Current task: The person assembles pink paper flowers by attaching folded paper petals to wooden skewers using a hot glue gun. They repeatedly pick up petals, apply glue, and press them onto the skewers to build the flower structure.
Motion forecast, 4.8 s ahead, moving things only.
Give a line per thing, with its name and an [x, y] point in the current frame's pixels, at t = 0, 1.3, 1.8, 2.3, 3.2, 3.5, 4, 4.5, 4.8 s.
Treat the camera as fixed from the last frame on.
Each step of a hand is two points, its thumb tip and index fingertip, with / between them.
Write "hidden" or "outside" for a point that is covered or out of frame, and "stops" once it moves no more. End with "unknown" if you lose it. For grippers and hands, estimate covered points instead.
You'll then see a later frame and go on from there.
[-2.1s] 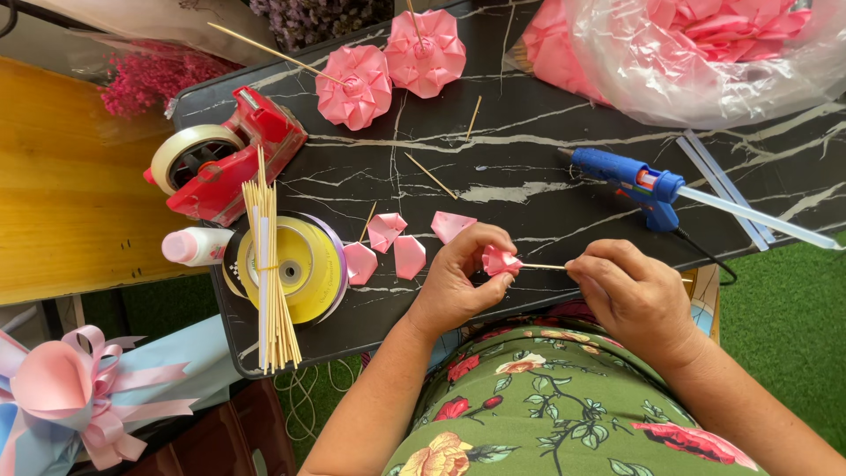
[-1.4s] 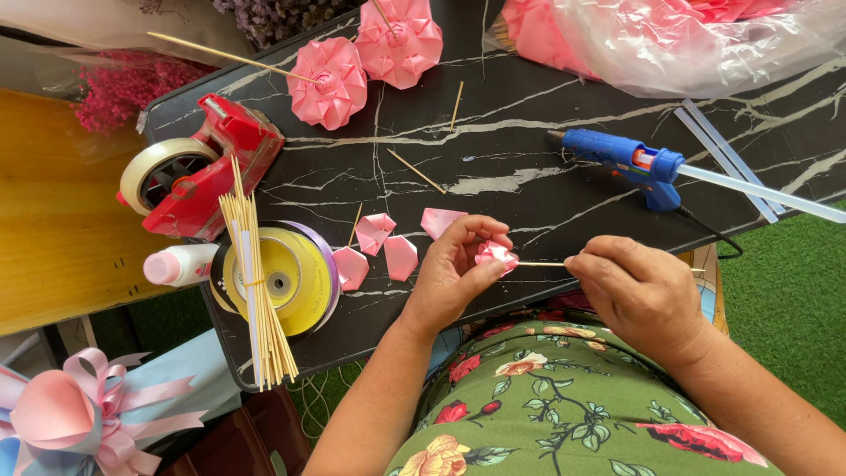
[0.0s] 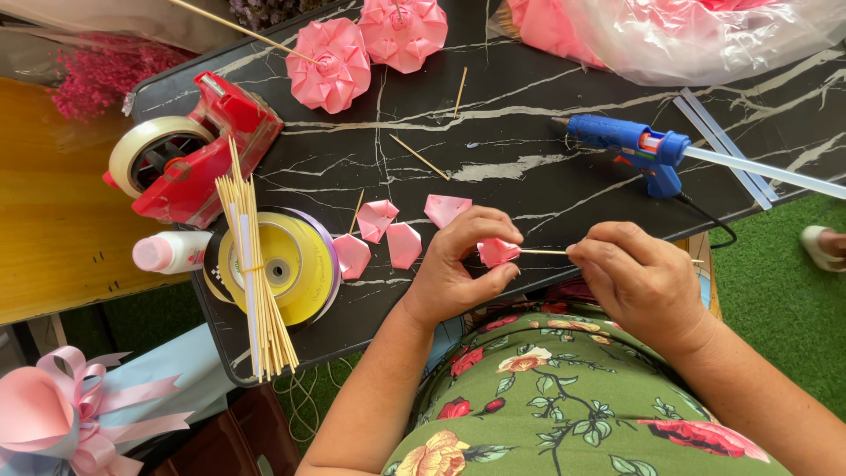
pink flower bud on a wooden skewer: [500, 251] [502, 237] [563, 262] [510, 223] [530, 160] stops
folded pink petal: [447, 210] [447, 210] [447, 210] [447, 210] [453, 211] [455, 217] [463, 208] [464, 211] [474, 215]
left hand: [515, 265]/[519, 242] [506, 265]/[499, 207] [444, 223]/[466, 232] [455, 234]/[460, 232] [439, 211]/[445, 205] [438, 223]/[456, 216] [459, 218]/[467, 207] [462, 223]/[468, 206] [469, 226]/[475, 204]
right hand: [579, 253]/[575, 248] [577, 245]/[574, 241] [597, 272]/[600, 259] [577, 240]/[575, 236] [659, 202]/[677, 196] [625, 178]/[653, 149] [617, 180]/[635, 158] [618, 184]/[634, 155] [615, 167]/[627, 149]

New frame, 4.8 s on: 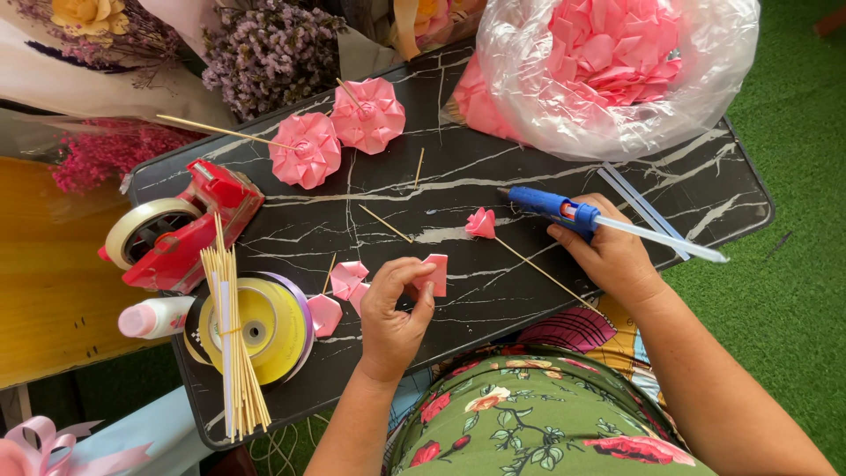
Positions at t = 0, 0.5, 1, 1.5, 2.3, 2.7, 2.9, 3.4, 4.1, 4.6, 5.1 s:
pink flower bud on a wooden skewer: [481, 225] [481, 225] [481, 225] [481, 225] [481, 225] [481, 225] [481, 225] [481, 225] [482, 263] [498, 318] [488, 327]
blue hot glue gun: [560, 212] [585, 256] [552, 291] [551, 294] [567, 272] [573, 237] [567, 204] [573, 207] stops
folded pink petal: [432, 275] [443, 261] [451, 270] [452, 274] [454, 280] [442, 281] [385, 270] [358, 269] [381, 288] [414, 308] [477, 328]
left hand: [430, 284]/[433, 265] [440, 277]/[445, 248] [446, 288]/[456, 252] [449, 291]/[455, 257] [456, 296]/[457, 262] [442, 300]/[441, 262] [388, 289]/[375, 253] [355, 284]/[346, 257] [371, 295]/[368, 277] [408, 311]/[405, 298] [471, 343]/[474, 342]
right hand: [555, 228]/[564, 213] [579, 278]/[573, 261] [549, 310]/[546, 295] [549, 312]/[550, 299] [562, 288]/[558, 269] [567, 256]/[572, 240] [568, 222]/[567, 208] [569, 271]/[566, 263] [540, 321]/[528, 304] [548, 290]/[545, 279] [538, 323]/[532, 316]

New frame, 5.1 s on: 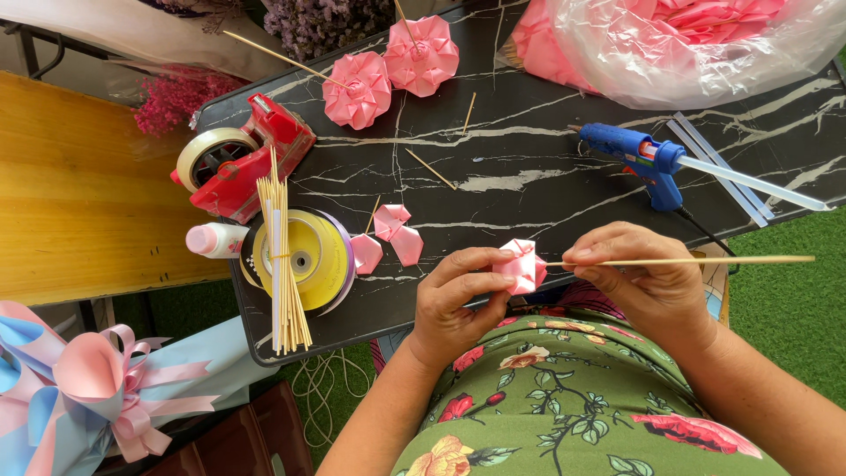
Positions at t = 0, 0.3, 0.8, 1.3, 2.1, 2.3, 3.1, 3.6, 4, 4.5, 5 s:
pink flower bud on a wooden skewer: [527, 267] [526, 265] [514, 253] [514, 257] [513, 268] [512, 267] [503, 276] [513, 270] [518, 278] [519, 284] [517, 268]
left hand: [508, 285]/[512, 281] [521, 292]/[514, 281] [511, 272]/[507, 265] [512, 270]/[512, 257] [514, 278]/[516, 264] [515, 277]/[515, 263] [506, 274]/[500, 257] [516, 295]/[508, 248] [524, 293]/[519, 271] [520, 293]/[527, 274] [491, 275]/[487, 230]
right hand: [580, 270]/[575, 262] [577, 284]/[570, 276] [570, 312]/[547, 302] [562, 327]/[534, 319] [554, 330]/[528, 335] [553, 332]/[528, 336] [554, 344]/[532, 344] [564, 302]/[549, 299] [565, 301]/[551, 295] [557, 292]/[548, 285] [571, 278]/[570, 269]

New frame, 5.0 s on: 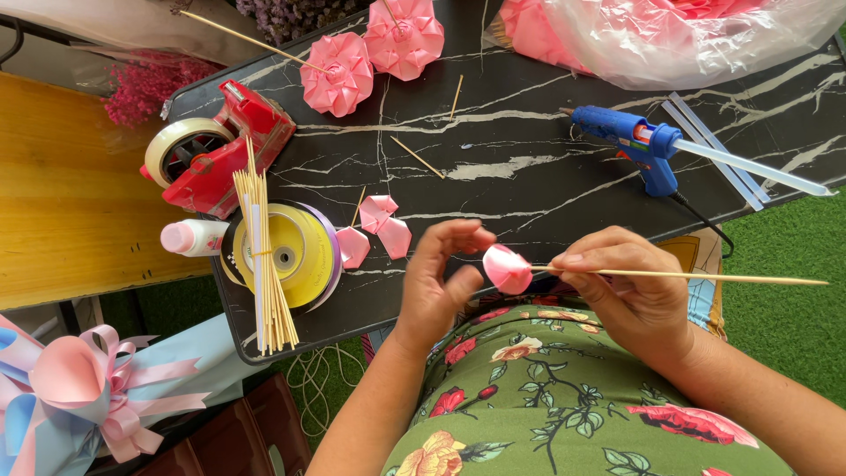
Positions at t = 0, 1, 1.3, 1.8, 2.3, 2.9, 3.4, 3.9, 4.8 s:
pink flower bud on a wooden skewer: [508, 268] [504, 255] [504, 255] [524, 232] [515, 244] [511, 249] [511, 251] [542, 263] [508, 244]
left hand: [482, 272]/[477, 223] [513, 267]/[503, 269] [516, 268]/[505, 272] [446, 243]/[463, 266] [517, 267]/[496, 250] [511, 260]/[498, 262] [516, 266]/[500, 266] [422, 274]/[436, 274] [358, 228]/[365, 209]
right hand: [564, 274]/[564, 265] [560, 291]/[550, 288] [561, 284]/[555, 281] [581, 251]/[590, 244] [554, 264]/[561, 257] [542, 273]/[546, 254] [529, 263]/[532, 253] [599, 250]/[593, 243] [516, 245]/[527, 242]

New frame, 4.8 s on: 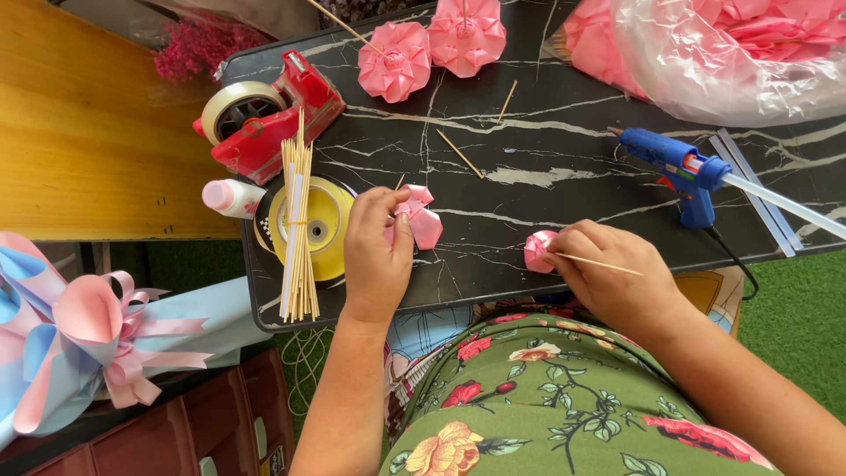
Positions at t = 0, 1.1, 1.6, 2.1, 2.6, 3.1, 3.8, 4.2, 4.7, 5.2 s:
blue hot glue gun: [678, 164] [676, 163] [670, 183] [641, 210] [629, 213] [626, 206] [610, 210] [617, 206] [634, 196] [634, 161]
folded pink petal: [414, 200] [471, 199] [497, 191] [505, 184] [512, 182] [511, 180] [508, 186] [511, 192] [513, 201] [472, 191]
left hand: [399, 213]/[409, 196] [468, 196]/[472, 199] [496, 193]/[498, 177] [493, 189]/[518, 177] [508, 197]/[518, 172] [504, 197]/[516, 169] [499, 201]/[516, 170] [500, 208]/[517, 180] [504, 216]/[520, 186] [472, 210]/[467, 176]
right hand: [550, 253]/[560, 252] [667, 202]/[707, 174] [656, 209]/[648, 200] [636, 240]/[628, 231] [625, 244]/[615, 223] [624, 237]/[615, 227] [610, 239]/[595, 231] [614, 238]/[609, 221] [626, 228]/[631, 205] [629, 187]/[634, 170]

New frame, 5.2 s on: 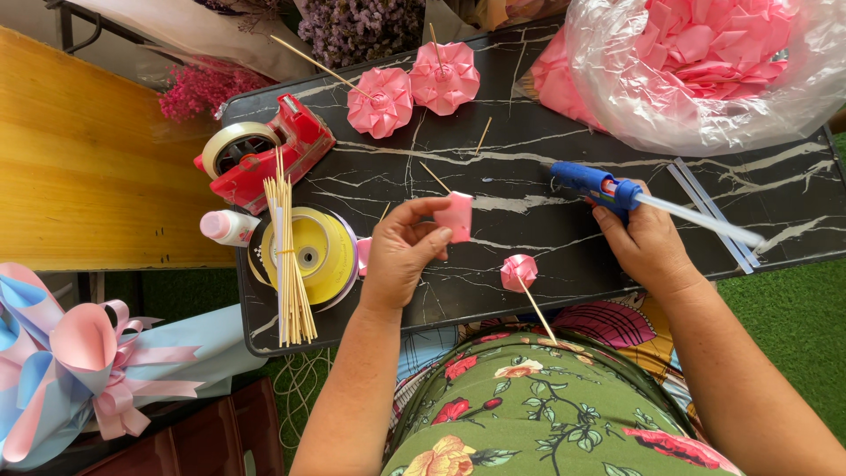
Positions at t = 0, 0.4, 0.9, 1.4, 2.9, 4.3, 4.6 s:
pink flower bud on a wooden skewer: [518, 274] [518, 274] [513, 271] [511, 294] [524, 301] [508, 300] [507, 303]
folded pink petal: [453, 217] [430, 236] [423, 244] [494, 292] hidden hidden hidden
left hand: [453, 234]/[448, 204] [425, 248]/[414, 219] [424, 256]/[411, 245] [486, 314]/[495, 309] [528, 314]/[524, 296] [506, 299]/[498, 299] [509, 298]/[506, 298]
right hand: [600, 211]/[603, 196] [625, 267]/[648, 262] [537, 271]/[524, 273] [557, 286]/[538, 293] [557, 323]/[534, 320] [523, 343]/[507, 331] [528, 336]/[511, 329]

